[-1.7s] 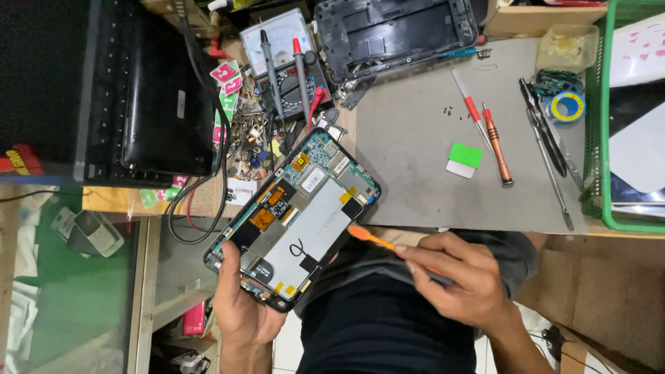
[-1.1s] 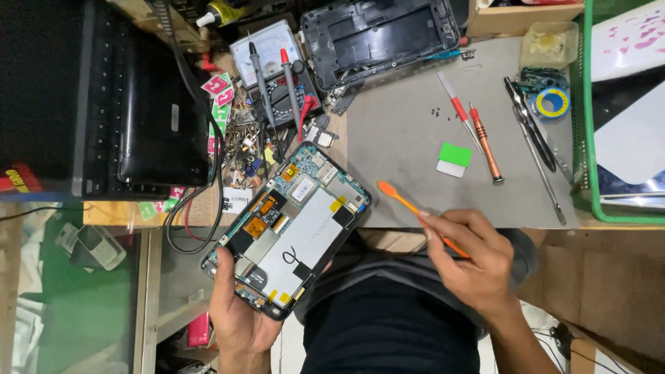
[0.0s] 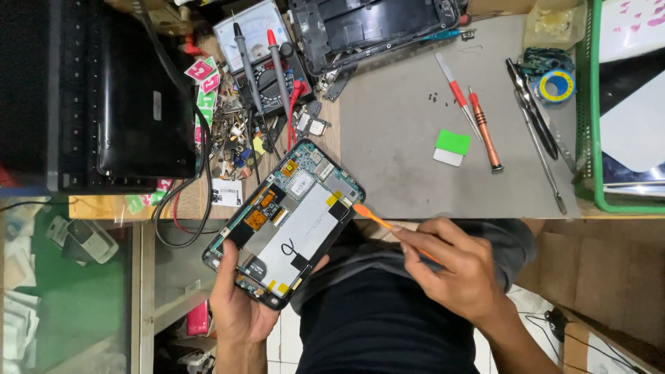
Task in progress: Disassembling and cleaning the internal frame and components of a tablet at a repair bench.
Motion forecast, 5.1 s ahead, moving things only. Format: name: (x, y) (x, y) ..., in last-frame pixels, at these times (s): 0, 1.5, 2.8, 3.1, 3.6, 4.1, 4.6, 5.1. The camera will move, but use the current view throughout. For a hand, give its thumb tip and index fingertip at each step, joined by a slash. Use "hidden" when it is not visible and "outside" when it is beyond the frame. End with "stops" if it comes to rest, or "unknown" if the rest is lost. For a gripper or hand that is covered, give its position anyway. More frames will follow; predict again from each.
opened tablet with exposed circuit board: (284, 223) (237, 210) (223, 207) (219, 208) (233, 204) (278, 213) stops
orange toothbrush: (401, 235) (449, 225) (433, 211) (517, 124) (487, 137) (416, 215) (391, 230) (389, 230)
left hand: (228, 243)/(265, 209) (165, 266)/(199, 199) (148, 260)/(186, 192) (146, 262)/(186, 199) (159, 243)/(210, 189) (214, 230)/(262, 197) (219, 228)/(263, 199) (221, 227)/(263, 197)
right hand: (410, 242)/(397, 231) (452, 232)/(454, 218) (438, 222)/(439, 203) (516, 139)/(527, 117) (495, 152)/(502, 131) (423, 224)/(419, 201) (399, 238)/(390, 219) (399, 238)/(387, 220)

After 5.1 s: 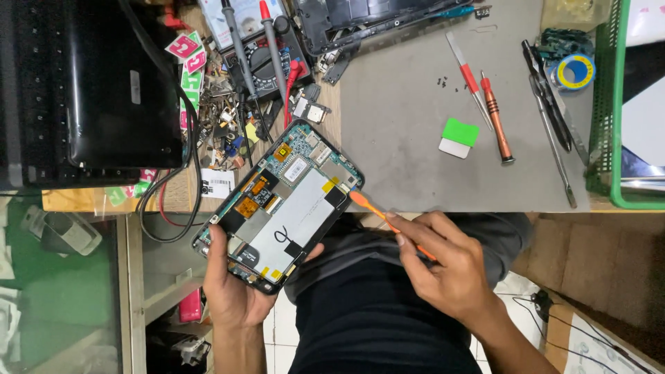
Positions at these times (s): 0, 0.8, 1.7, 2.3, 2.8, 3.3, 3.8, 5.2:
orange toothbrush: (395, 226) (396, 233) (396, 224) (401, 222) (405, 212) (410, 218) (401, 206) (413, 202)
left hand: (213, 226)/(258, 191) (211, 226)/(254, 191) (207, 224)/(251, 186) (210, 223)/(251, 185) (211, 221)/(255, 186) (223, 227)/(255, 189) (228, 230)/(255, 193) (236, 236)/(266, 195)
right hand: (404, 235)/(392, 216) (404, 237)/(389, 218) (407, 232)/(395, 217) (410, 230)/(395, 212) (414, 220)/(404, 203) (421, 228)/(410, 210) (408, 216)/(397, 195) (421, 211)/(411, 190)

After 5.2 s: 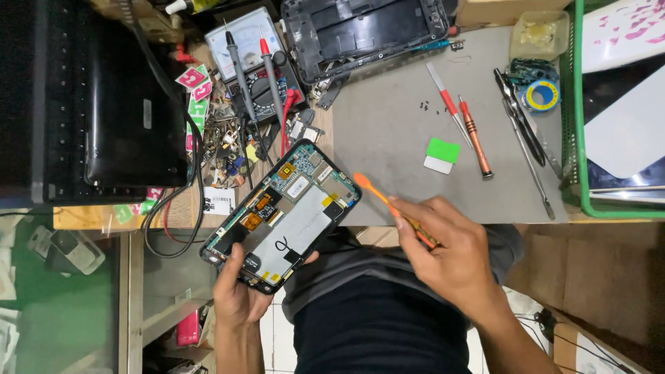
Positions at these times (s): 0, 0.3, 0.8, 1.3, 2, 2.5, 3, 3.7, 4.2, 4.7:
opened tablet with exposed circuit board: (282, 216) (277, 220) (276, 224) (283, 220) (287, 216) (279, 218) (255, 229) (267, 229) (267, 221) (258, 220)
orange toothbrush: (396, 212) (349, 181) (343, 189) (279, 264) (257, 294) (244, 277) (283, 303) (340, 310) (297, 297) (343, 279)
left hand: (232, 246)/(262, 209) (246, 255)/(269, 220) (268, 263)/(268, 226) (277, 265)/(271, 235) (284, 272)/(292, 256) (276, 273)/(262, 262) (113, 275)/(226, 200) (130, 263)/(229, 199) (170, 235)/(229, 192) (155, 242)/(202, 195)
right hand: (404, 220)/(393, 201) (354, 190)/(345, 169) (346, 199)/(337, 178) (286, 277)/(265, 256) (261, 308)/(245, 286) (252, 289)/(235, 269) (284, 316)/(263, 297) (333, 322)/(321, 310) (302, 309)/(283, 290) (347, 286)/(333, 268)

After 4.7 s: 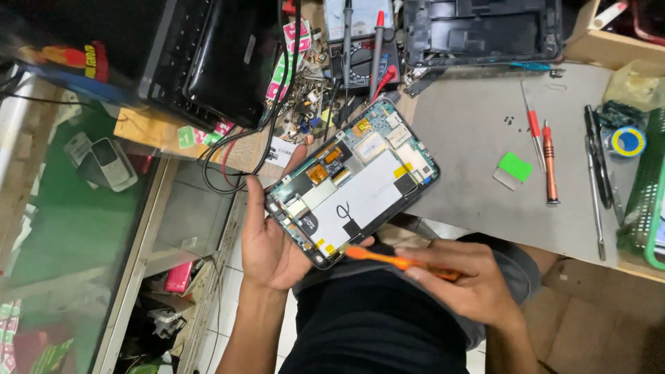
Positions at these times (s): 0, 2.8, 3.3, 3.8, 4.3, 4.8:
opened tablet with exposed circuit board: (350, 183) hidden hidden (320, 196) (394, 123) (431, 95)
orange toothbrush: (403, 264) hidden hidden (635, 176) stops
red-handled blade tool: (534, 124) (610, 105) (642, 103) outside outside outside
tiny black screws: (511, 122) (511, 122) (511, 122) (531, 113) (528, 107) (525, 104)
right hand: (409, 271)/(401, 250) (570, 145)/(578, 134) (538, 112)/(533, 101) (543, 103)/(538, 95) (538, 101)/(538, 95) (528, 100)/(536, 93)

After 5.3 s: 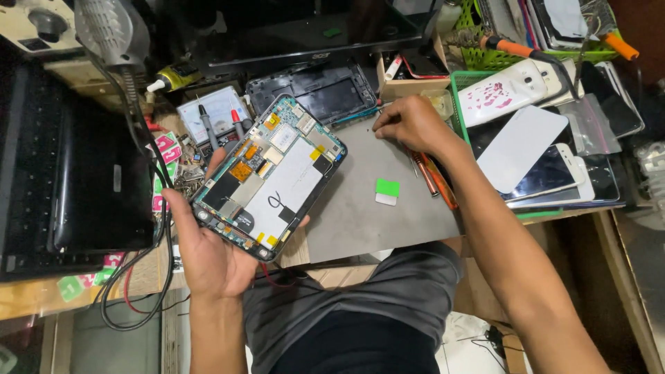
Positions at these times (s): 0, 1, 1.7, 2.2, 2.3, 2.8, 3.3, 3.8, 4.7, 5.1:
opened tablet with exposed circuit board: (269, 178) (235, 186) (248, 180) (258, 168) (263, 165) (268, 160) (271, 161) (270, 155) (263, 164) (247, 170)
left hand: (166, 192)/(222, 150) (115, 223)/(177, 166) (130, 211)/(190, 158) (147, 192)/(208, 142) (154, 185)/(213, 137) (164, 173)/(228, 123) (167, 178)/(233, 130) (159, 179)/(225, 126) (145, 190)/(216, 138) (121, 202)/(196, 146)
right hand: (377, 135)/(374, 131) (328, 188)/(341, 136) (317, 242)/(305, 212) (362, 246)/(369, 198) (370, 239)/(403, 190) (317, 247)/(354, 190) (334, 284)/(383, 224) (328, 288)/(355, 222) (332, 282)/(332, 228) (351, 218)/(346, 179)

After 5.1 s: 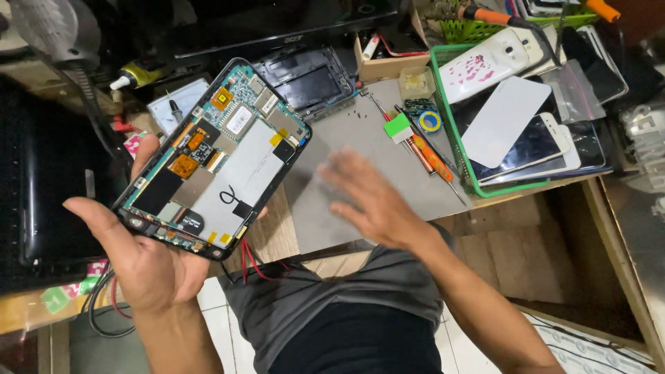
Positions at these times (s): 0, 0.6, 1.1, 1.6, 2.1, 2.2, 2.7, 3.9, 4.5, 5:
opened tablet with exposed circuit board: (213, 161) (203, 163) (198, 168) (198, 166) (278, 146) (300, 157) (354, 172) (352, 187) stops
left hand: (76, 204)/(153, 139) (60, 210)/(139, 139) (57, 217)/(136, 144) (60, 209)/(142, 140) (177, 142)/(248, 111) (202, 140)/(264, 123) (270, 143)/(326, 141) (329, 180)/(326, 167) (323, 191)/(304, 161) (305, 185)/(286, 161)
right hand: (335, 203)/(326, 164) (287, 263)/(299, 190) (301, 332)/(294, 253) (325, 334)/(310, 258) (378, 218)/(376, 213) (409, 177)/(410, 180) (431, 165)/(419, 146) (433, 182)/(423, 169) (432, 180)/(422, 167) (436, 178)/(424, 167)

